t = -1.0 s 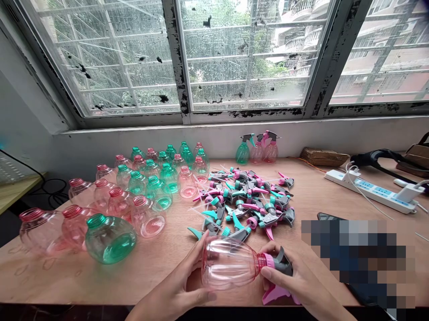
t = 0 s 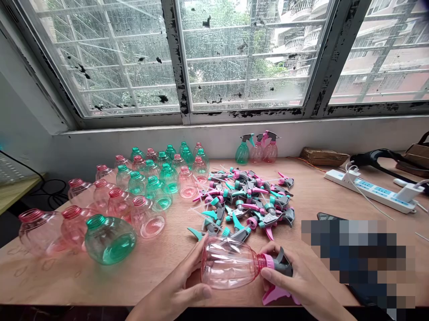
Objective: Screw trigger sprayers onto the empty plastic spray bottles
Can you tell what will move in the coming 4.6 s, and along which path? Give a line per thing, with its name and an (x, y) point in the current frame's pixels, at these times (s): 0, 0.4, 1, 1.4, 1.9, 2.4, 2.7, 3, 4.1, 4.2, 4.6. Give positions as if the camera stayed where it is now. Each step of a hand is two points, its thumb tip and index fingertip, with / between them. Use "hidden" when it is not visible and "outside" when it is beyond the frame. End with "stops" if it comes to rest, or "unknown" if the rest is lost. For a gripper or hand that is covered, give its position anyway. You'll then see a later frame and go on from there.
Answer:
left hand: (210, 288)/(206, 235) (213, 292)/(207, 232) (212, 292)/(208, 235) (212, 298)/(206, 232) (212, 294)/(206, 231) (212, 293)/(206, 232) (211, 300)/(205, 234) (210, 293)/(205, 232) stops

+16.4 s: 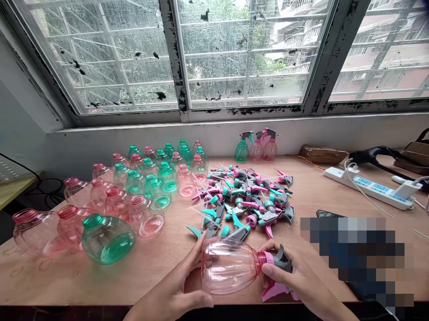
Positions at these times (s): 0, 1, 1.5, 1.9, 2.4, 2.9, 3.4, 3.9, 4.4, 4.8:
left hand: (212, 297)/(205, 233) (211, 293)/(206, 233) (209, 292)/(206, 235) (210, 294)/(208, 235) (209, 292)/(207, 236) (209, 294)/(210, 238) (209, 303)/(211, 238) (202, 294)/(205, 233) (212, 311)/(206, 233) (207, 291)/(208, 236)
right hand: (261, 264)/(261, 258) (262, 261)/(261, 257) (262, 264)/(262, 261) (261, 263)/(262, 262) (262, 264)/(262, 261) (262, 264)/(263, 265) (262, 265)/(266, 273) (262, 265)/(263, 267) (264, 263)/(266, 270) (259, 279)/(259, 262)

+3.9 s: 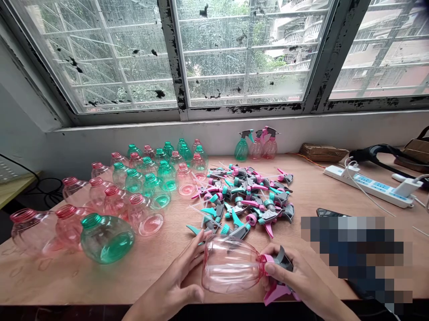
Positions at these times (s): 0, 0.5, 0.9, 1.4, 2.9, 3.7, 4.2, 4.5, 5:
pink plastic bottle: (231, 265) (233, 268) (230, 264) (230, 263) hidden (225, 149) stops
pink and grey trigger sprayer: (281, 268) (281, 269) (278, 267) (279, 266) hidden (228, 134) stops
left hand: (202, 294)/(205, 232) (212, 310)/(205, 232) (207, 290)/(208, 235) (209, 305)/(204, 232) (210, 291)/(209, 237) outside/(220, 252) (214, 313)/(218, 241) (212, 300)/(218, 247) (207, 279)/(215, 251)
right hand: (262, 263)/(263, 266) (264, 262)/(266, 269) (259, 278)/(259, 261) (259, 277)/(261, 263) unknown

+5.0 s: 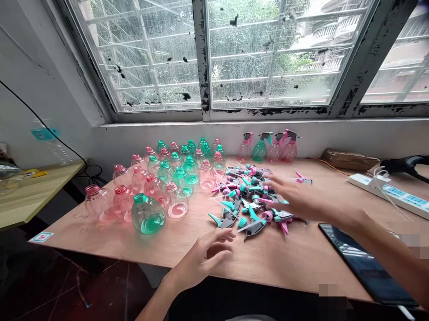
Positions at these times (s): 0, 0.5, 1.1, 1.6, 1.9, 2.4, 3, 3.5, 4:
pink plastic bottle: (175, 202) (186, 207) (199, 214) (207, 213) (207, 213) (221, 230) (228, 235) (265, 277) (257, 246)
pink and grey trigger sprayer: hidden hidden hidden hidden hidden (315, 208) (323, 224) (337, 294) hidden
left hand: (229, 252)/(235, 232) (192, 201)/(184, 180) (209, 217)/(194, 191) (216, 224)/(200, 196) (213, 224)/(200, 198) (226, 241)/(219, 212) (228, 254)/(221, 214) (263, 310)/(258, 245) (258, 270)/(248, 223)
right hand: (267, 203)/(260, 184) (263, 250)/(254, 233) (274, 229)/(272, 212) (270, 216)/(268, 209) (274, 213)/(270, 204) (329, 212)/(329, 206) (338, 220)/(343, 209) (339, 280)/(310, 255) unknown

